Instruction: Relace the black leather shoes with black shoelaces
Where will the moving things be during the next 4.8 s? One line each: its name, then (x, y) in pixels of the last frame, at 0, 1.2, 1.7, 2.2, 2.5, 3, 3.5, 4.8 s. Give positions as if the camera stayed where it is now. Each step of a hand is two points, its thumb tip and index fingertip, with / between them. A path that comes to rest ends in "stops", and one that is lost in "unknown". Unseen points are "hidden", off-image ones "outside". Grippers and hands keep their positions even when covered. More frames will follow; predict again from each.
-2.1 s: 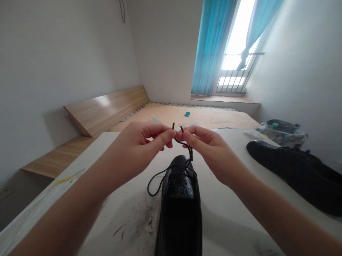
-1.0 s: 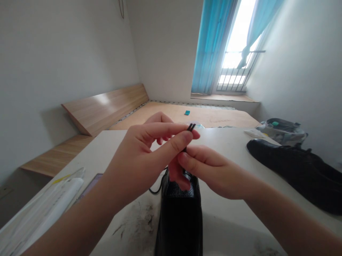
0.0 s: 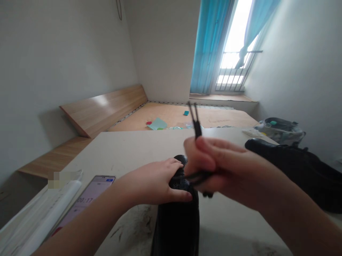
black shoelace: (197, 173) (180, 169) (168, 173) (162, 173) (168, 177) (169, 177) (178, 167) (196, 181)
left hand: (192, 199)/(189, 181) (121, 96)/(116, 106) (162, 143)/(146, 158) (163, 166)/(157, 180) (161, 178)/(158, 190) (165, 179)/(158, 195) (169, 154)/(176, 158) (191, 182)/(189, 188)
right hand: (187, 142)/(208, 174) (238, 94)/(242, 112) (173, 164)/(180, 176) (173, 188)/(173, 181) (177, 189)/(174, 183) (178, 184)/(173, 186) (180, 136)/(184, 142) (209, 184)/(207, 194)

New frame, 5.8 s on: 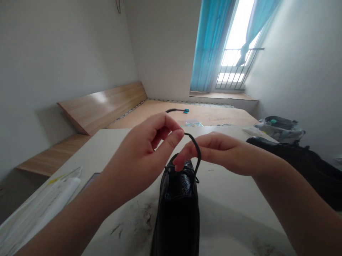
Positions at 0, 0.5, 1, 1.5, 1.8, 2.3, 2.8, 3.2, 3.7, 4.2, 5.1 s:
black leather shoe: (177, 205) (177, 205) (177, 205) (177, 205) (177, 205) (175, 205) (172, 212) (178, 210) (183, 209) (183, 204) (183, 204)
black shoelace: (197, 161) (190, 180) (194, 181) (178, 157) (172, 146) (179, 150) (201, 130) (198, 129) (206, 130) (199, 159) (182, 167)
left hand: (183, 131)/(181, 137) (169, 125)/(194, 104) (189, 123)/(193, 130) (192, 135)/(197, 142) (174, 115)/(179, 113) (186, 123)/(193, 113) (197, 132)/(203, 116) (195, 200)/(189, 186) (195, 204)/(184, 179) (194, 155)/(185, 168) (144, 101)/(138, 120)

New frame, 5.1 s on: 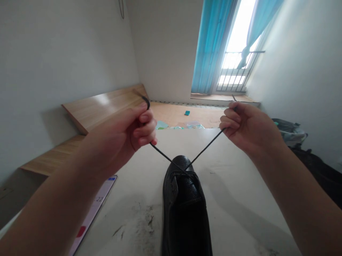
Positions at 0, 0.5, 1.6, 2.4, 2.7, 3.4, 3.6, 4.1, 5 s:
black shoelace: (184, 169) (179, 178) (177, 180) (202, 163) (198, 180) (198, 184) (198, 182) (199, 183) (195, 156)
left hand: (148, 105)/(143, 124) (167, 179)/(157, 191) (173, 181)/(169, 191) (192, 165)/(191, 177) (197, 183)/(199, 191) (198, 188)/(196, 192) (198, 186)/(196, 192) (194, 189)/(196, 195) (196, 148)/(201, 159)
right hand: (232, 105)/(237, 106) (187, 171)/(187, 181) (184, 189)/(177, 193) (203, 128)/(216, 144) (206, 176)/(209, 182) (213, 189)/(218, 195) (212, 186)/(220, 194) (208, 188)/(213, 196) (193, 168)/(195, 194)

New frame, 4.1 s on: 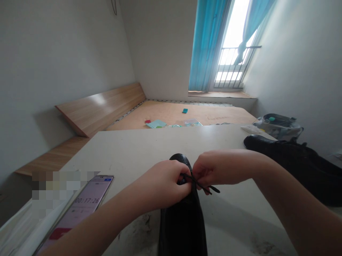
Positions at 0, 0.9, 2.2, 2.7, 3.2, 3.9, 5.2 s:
black shoelace: (194, 181) (186, 153) (186, 148) (182, 179) (181, 164) (183, 163) (184, 177)
left hand: (189, 187)/(191, 193) (188, 145)/(194, 156) (190, 148)/(195, 163) (191, 170)/(198, 167) (183, 164)/(194, 146) (186, 165)/(166, 172) (178, 180)/(169, 187)
right hand: (204, 185)/(208, 193) (182, 166)/(184, 193) (207, 132)/(206, 142) (192, 207)/(209, 210) (181, 164)/(182, 173) (185, 158)/(184, 164) (192, 178)/(196, 182)

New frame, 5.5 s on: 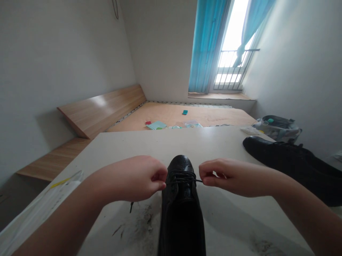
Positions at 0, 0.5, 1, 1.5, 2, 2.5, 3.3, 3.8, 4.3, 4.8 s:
black shoelace: (183, 178) (182, 182) (188, 177) (190, 174) (189, 172) (188, 173) (187, 177) (190, 177) (189, 181) (184, 177)
left hand: (163, 185)/(155, 193) (159, 188)/(147, 201) (186, 176)/(188, 180) (187, 173)/(191, 177) (192, 173)/(192, 176) (187, 177)/(193, 179) (189, 177)/(191, 176) (185, 179)/(193, 180) (184, 176)/(181, 182) (175, 184)/(172, 186)
right hand: (203, 182)/(212, 189) (208, 183)/(218, 191) (194, 178)/(190, 180) (191, 180)/(194, 183) (190, 177)/(190, 179) (189, 175)/(190, 167) (191, 181)/(189, 184) (185, 178)/(186, 185) (186, 173)/(186, 182) (189, 168)/(190, 180)

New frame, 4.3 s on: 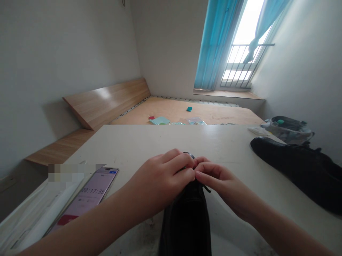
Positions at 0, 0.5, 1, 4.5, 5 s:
black shoelace: (198, 180) (192, 175) (194, 175) (255, 128) (255, 128)
left hand: (193, 175)/(189, 180) (182, 182)/(179, 184) (182, 186)/(178, 190) unknown
right hand: (194, 172)/(194, 181) (197, 166)/(198, 179) (203, 171)/(199, 175) unknown

